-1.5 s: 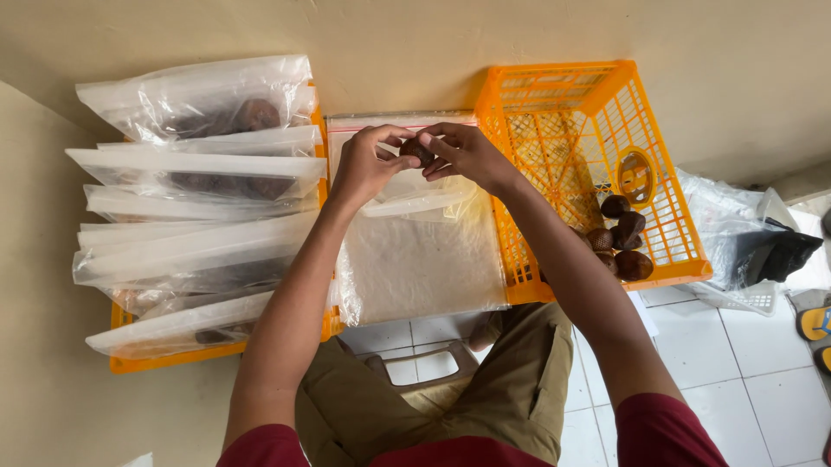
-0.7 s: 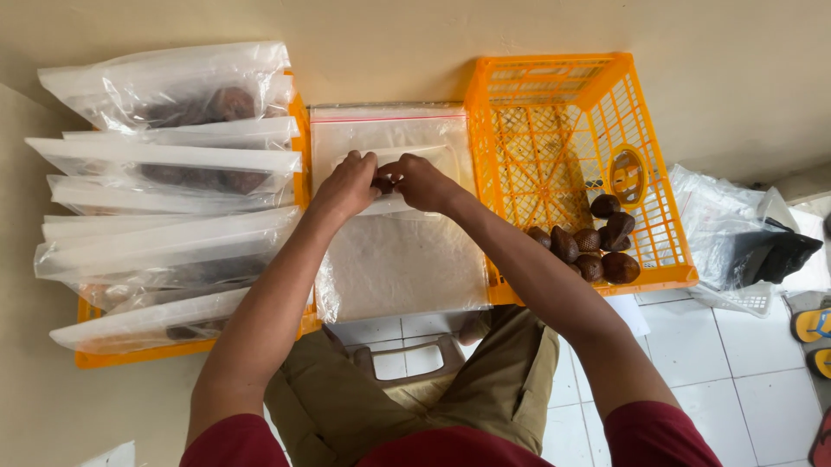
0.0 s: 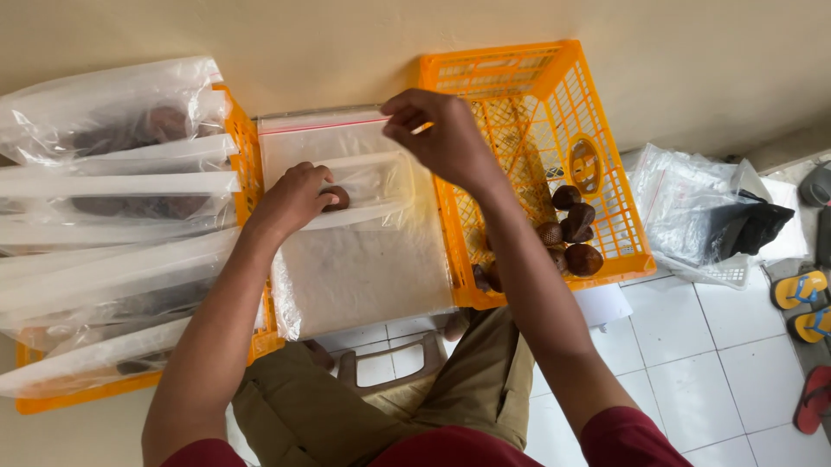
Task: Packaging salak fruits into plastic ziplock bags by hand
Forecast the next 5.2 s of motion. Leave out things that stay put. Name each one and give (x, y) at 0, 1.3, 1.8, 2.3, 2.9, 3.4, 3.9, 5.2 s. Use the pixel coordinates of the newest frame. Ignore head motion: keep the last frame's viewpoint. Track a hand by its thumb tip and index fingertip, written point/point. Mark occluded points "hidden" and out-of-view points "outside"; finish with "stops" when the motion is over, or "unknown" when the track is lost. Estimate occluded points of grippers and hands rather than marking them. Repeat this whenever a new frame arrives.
small dark brown salak fruit: hidden (408, 144) (333, 144) (352, 198) stops
pointed dark brown salak fruit: (503, 246) (503, 246) (503, 246) (503, 246) (503, 243) (503, 242) (501, 215) (375, 185)
left hand: (333, 200)/(329, 185) (341, 170)/(341, 154) (330, 151)/(321, 127) (332, 166)/(331, 157) (330, 168)/(330, 163) (329, 164)/(331, 159) (330, 165)/(333, 158) (330, 165)/(336, 163)
right hand: (389, 135)/(382, 112) (407, 167)/(407, 117) (341, 165)/(334, 124) (360, 207)/(348, 189) (374, 177)/(368, 150) (508, 255)/(497, 222) (496, 232)/(490, 203) (382, 199)/(372, 176)

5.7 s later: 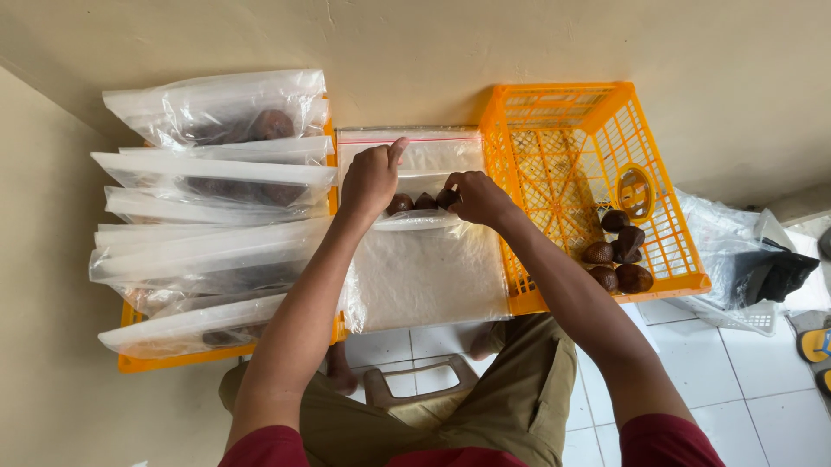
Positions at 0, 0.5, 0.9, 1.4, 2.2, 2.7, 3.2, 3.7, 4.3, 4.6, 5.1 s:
clear ziplock bag with red seal: (422, 201) (422, 201) (424, 203) (433, 180) (429, 168) (440, 149) (446, 132) (457, 133) (447, 138) (435, 148) (430, 165)
round brown salak fruit: (400, 204) (400, 204) (400, 204) (409, 197) (405, 192) (422, 182) (426, 164) (432, 161) (421, 166) (407, 184) (411, 187)
small dark brown salak fruit: (425, 202) (425, 202) (425, 202) (435, 194) (436, 191) (454, 176) (458, 164) (468, 161) (454, 166) (437, 182) (440, 185)
pointed dark brown salak fruit: (447, 198) (449, 198) (449, 198) (459, 188) (461, 182) (480, 166) (489, 159) (495, 160) (485, 166) (465, 178) (465, 182)
left hand: (402, 139)/(398, 165) (372, 186)/(369, 165) (371, 207)/(368, 201) (375, 179)/(358, 145) (353, 148)/(349, 142) (366, 132)/(359, 148) (337, 98)/(353, 114) (362, 125)/(372, 117) (372, 130)/(375, 114) (353, 140)/(351, 119) (336, 161)/(346, 152)
right hand: (451, 211)/(447, 192) (456, 178)/(466, 174) (466, 202)/(477, 193) (484, 171)/(492, 156) (498, 153)/(489, 154) (540, 126)/(516, 117) (536, 120)/(521, 104) (532, 111)/(526, 87) (513, 125)/(514, 96) (514, 137)/(514, 112) (527, 150)/(514, 139)

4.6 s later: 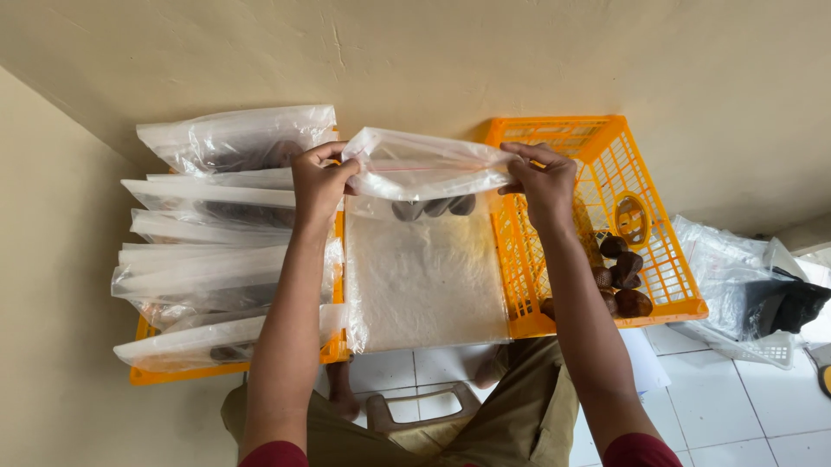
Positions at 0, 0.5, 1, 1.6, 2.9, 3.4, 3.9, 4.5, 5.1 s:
clear ziplock bag with red seal: (430, 174) (427, 190) (433, 195) (437, 180) (423, 209) (423, 215) (431, 206) (430, 204) (431, 213)
round brown salak fruit: (406, 208) (411, 210) (415, 227) (420, 211) (399, 239) (404, 243) stops
small dark brown salak fruit: (435, 205) (438, 208) (443, 221) (448, 210) (425, 234) (429, 241) stops
pointed dark brown salak fruit: (462, 202) (462, 206) (469, 214) (475, 208) (449, 231) (451, 239) (459, 238) stops
left hand: (358, 167)/(356, 148) (343, 186)/(352, 177) (360, 193)/(364, 185) (342, 154)/(359, 143) (349, 175)/(354, 185) (361, 181)/(356, 175) (371, 180)/(360, 167) (374, 178)/(362, 164) (341, 181)/(348, 169)
right hand: (507, 165)/(507, 142) (520, 176)/(508, 167) (531, 172)/(513, 165) (538, 157)/(520, 148) (508, 192)/(497, 190) (504, 206)/(503, 209) (528, 176)/(507, 185) (504, 199)/(497, 183) (527, 180)/(522, 167)

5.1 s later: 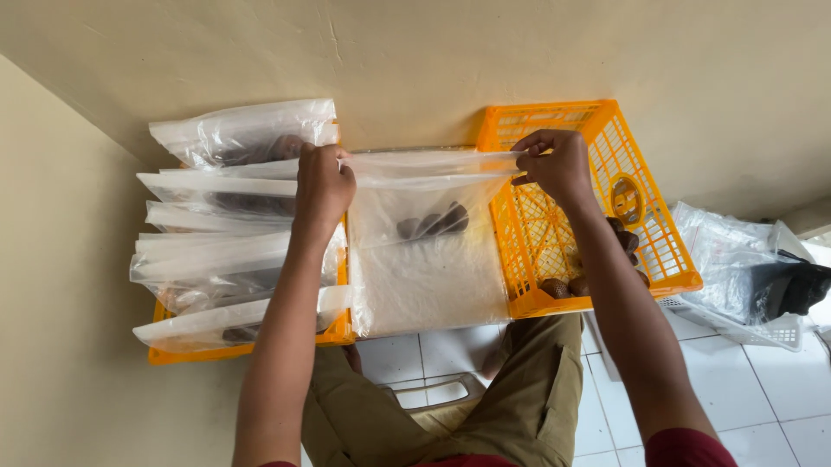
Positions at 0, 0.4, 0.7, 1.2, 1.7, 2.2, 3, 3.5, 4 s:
left hand: (342, 169)/(349, 158) (355, 173)/(362, 165) (347, 166)/(358, 168) (369, 160)/(361, 151) (342, 168)/(351, 151) (355, 176)/(359, 169) (375, 165)/(365, 151) (333, 162)/(353, 142) (334, 166)/(344, 153)
right hand: (520, 162)/(514, 150) (514, 172)/(504, 175) (537, 164)/(504, 168) (498, 167)/(504, 158) (532, 158)/(530, 147) (522, 173)/(507, 180) (513, 171)/(514, 162) (543, 151)/(537, 139) (542, 156)/(528, 159)

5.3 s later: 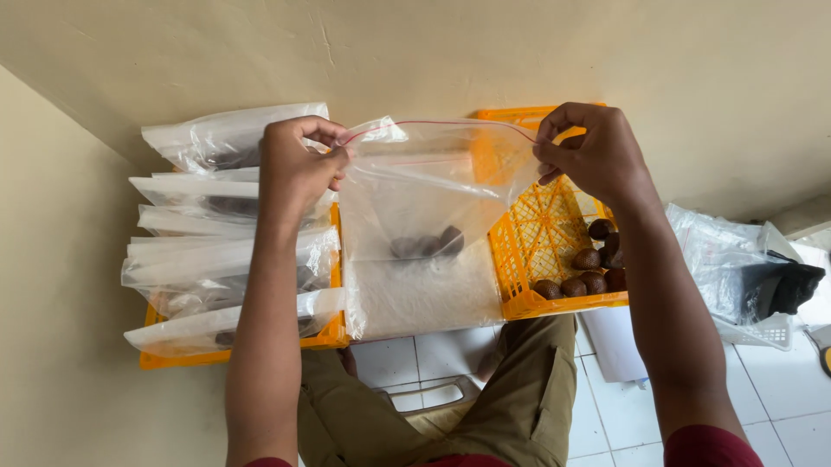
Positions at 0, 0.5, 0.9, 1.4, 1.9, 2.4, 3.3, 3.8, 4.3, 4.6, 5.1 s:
clear ziplock bag with red seal: (432, 189) (437, 192) (435, 195) (435, 185) (429, 186) (430, 177) (423, 153) (417, 104) (418, 216) (419, 247) (416, 258)
round brown salak fruit: (404, 248) (409, 240) (411, 244) (410, 243) (404, 244) (404, 243) (404, 240) (393, 162) (392, 185) stops
small dark brown salak fruit: (427, 245) (433, 241) (436, 245) (434, 241) (428, 241) (427, 241) (428, 237) (417, 159) (417, 183) stops
pointed dark brown salak fruit: (451, 241) (455, 238) (459, 242) (458, 241) (452, 235) (450, 236) (451, 235) (440, 157) (440, 183) stops
left hand: (343, 152)/(351, 134) (339, 159)/(352, 162) (343, 165)/(342, 167) (347, 157)/(347, 155) (312, 136)/(326, 122) (319, 117)/(333, 95) (323, 111)/(311, 102) (321, 59)/(304, 56) (329, 252)/(341, 254) (345, 318)/(363, 318) (357, 370)/(367, 363)
right hand: (533, 145)/(540, 142) (560, 145)/(544, 145) (557, 149)/(534, 146) (551, 155)/(533, 140) (563, 124)/(552, 117) (573, 108)/(564, 101) (548, 92)/(548, 85) unknown

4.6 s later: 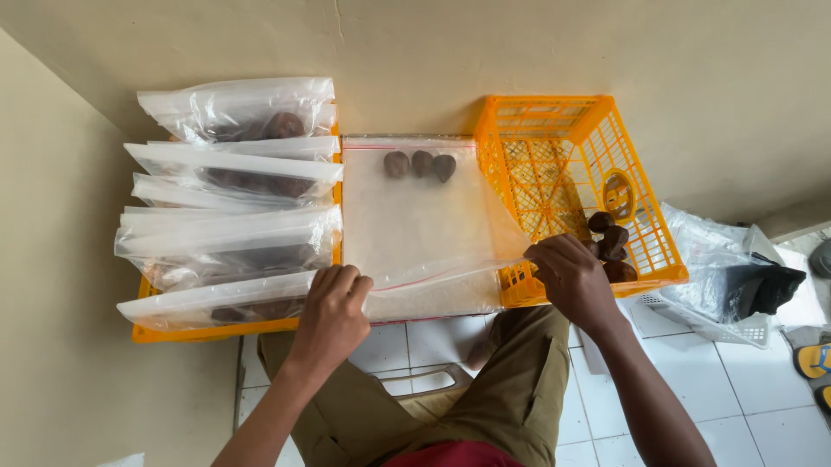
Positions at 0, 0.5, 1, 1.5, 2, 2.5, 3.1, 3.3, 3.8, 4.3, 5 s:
clear ziplock bag with red seal: (426, 223) (418, 237) stops
left hand: (348, 291)/(366, 292) (354, 346)/(365, 339) (420, 195)/(417, 170) (422, 197)/(414, 170) (414, 196)/(407, 169) (408, 198)/(398, 171) (414, 207)/(415, 184) (414, 207)/(415, 185) (415, 233)/(415, 211) (416, 255)/(418, 231) (417, 282)/(421, 261)
right hand: (532, 255)/(524, 254) (496, 325)/(499, 324) (422, 193)/(429, 164) (420, 196)/(423, 168) (421, 195)/(421, 170) (413, 199)/(415, 176) (417, 204)/(417, 182) (418, 203)/(419, 181) (420, 241)/(418, 216) (422, 259)/(422, 233) (421, 342)/(422, 316)

